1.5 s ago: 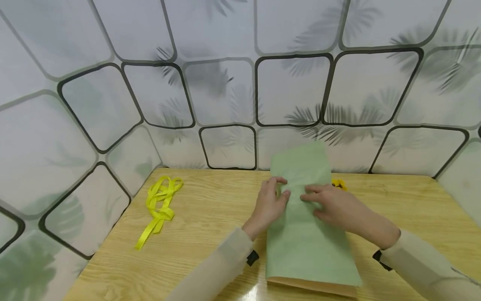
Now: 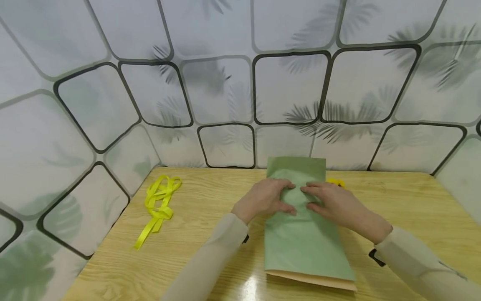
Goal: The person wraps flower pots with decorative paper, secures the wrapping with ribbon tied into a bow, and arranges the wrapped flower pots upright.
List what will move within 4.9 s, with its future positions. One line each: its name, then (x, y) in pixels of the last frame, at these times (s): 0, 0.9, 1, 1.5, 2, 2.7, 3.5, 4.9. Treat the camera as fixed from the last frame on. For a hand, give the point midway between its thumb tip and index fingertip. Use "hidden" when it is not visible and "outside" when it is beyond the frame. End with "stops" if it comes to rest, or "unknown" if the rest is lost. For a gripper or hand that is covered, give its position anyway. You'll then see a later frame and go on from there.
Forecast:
green and peach wrapping paper: (304, 221) (307, 221) (307, 221) (313, 226) (312, 212) (311, 194) (311, 193) (313, 189)
small white pot of sunflowers: (335, 183) (332, 181) (331, 180) (319, 172) (302, 166) (280, 167) stops
left hand: (295, 199) (296, 199) (295, 197) (289, 198) (289, 204) (287, 206) (286, 205) (289, 201)

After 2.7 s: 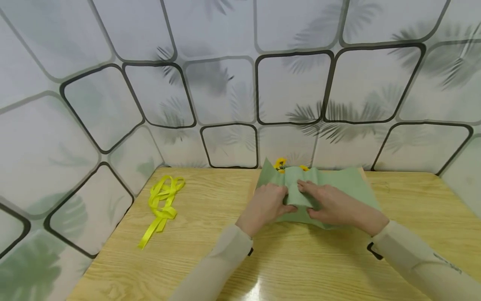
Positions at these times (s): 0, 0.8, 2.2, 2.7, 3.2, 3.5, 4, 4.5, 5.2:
green and peach wrapping paper: (314, 194) (314, 193) (316, 189) (306, 195) (305, 197) (305, 199) (303, 198) stops
small white pot of sunflowers: (283, 167) (280, 166) (281, 166) (283, 162) (284, 161) (286, 163) (285, 163) (288, 161) (292, 159)
left hand: (290, 206) (289, 205) (292, 201) (269, 180) (250, 194) (250, 201) (255, 195) (249, 182) (280, 202)

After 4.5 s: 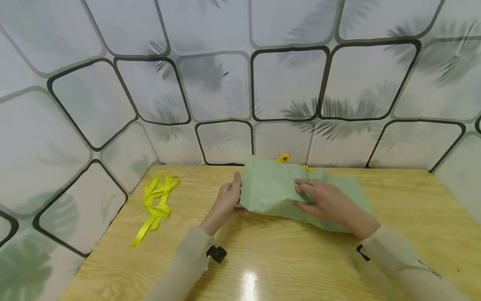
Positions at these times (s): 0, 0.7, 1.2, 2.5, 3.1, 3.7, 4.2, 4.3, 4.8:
green and peach wrapping paper: (296, 194) (297, 192) (298, 195) (302, 202) (307, 204) stops
left hand: (244, 180) (275, 199) (273, 196) (264, 204) (275, 204) (274, 195) (279, 197) (279, 198) (285, 201)
right hand: (296, 200) (297, 200) (293, 196) (281, 204) (282, 202) (289, 206) (289, 208) (289, 207) (293, 202)

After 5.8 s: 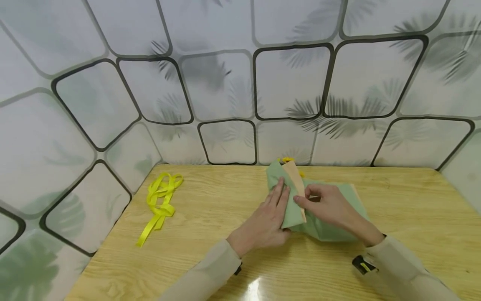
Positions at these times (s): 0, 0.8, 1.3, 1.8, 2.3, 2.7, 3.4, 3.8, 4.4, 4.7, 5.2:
green and peach wrapping paper: (311, 207) (312, 204) (311, 204) (312, 205) (312, 205) (314, 205) (314, 206) (314, 203) (317, 199) stops
left hand: (289, 207) (288, 196) (289, 200) (290, 201) (292, 202) (291, 201) (292, 200) (294, 200) (292, 201) (292, 200) (290, 212)
right hand: (300, 202) (302, 198) (297, 188) (296, 195) (298, 190) (299, 182) (303, 177) (300, 198) (297, 212) stops

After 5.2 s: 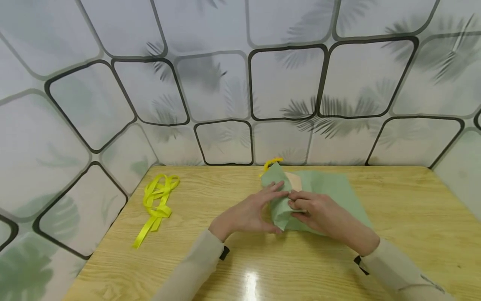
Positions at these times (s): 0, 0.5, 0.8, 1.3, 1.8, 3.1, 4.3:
green and peach wrapping paper: (313, 197) (313, 198) (313, 197) (312, 204) (311, 208) (312, 201) (318, 202)
right hand: (291, 213) (290, 213) (290, 211) (292, 188) (290, 183) (294, 213) (357, 208)

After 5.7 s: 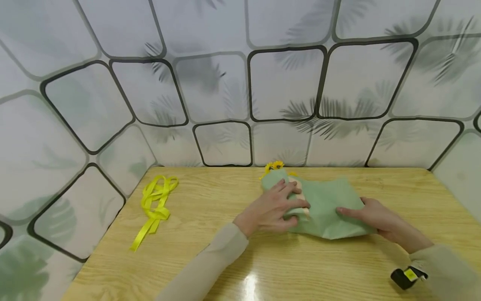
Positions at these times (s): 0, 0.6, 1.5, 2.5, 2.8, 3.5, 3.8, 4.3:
right hand: (345, 203) (344, 192) (360, 197) unknown

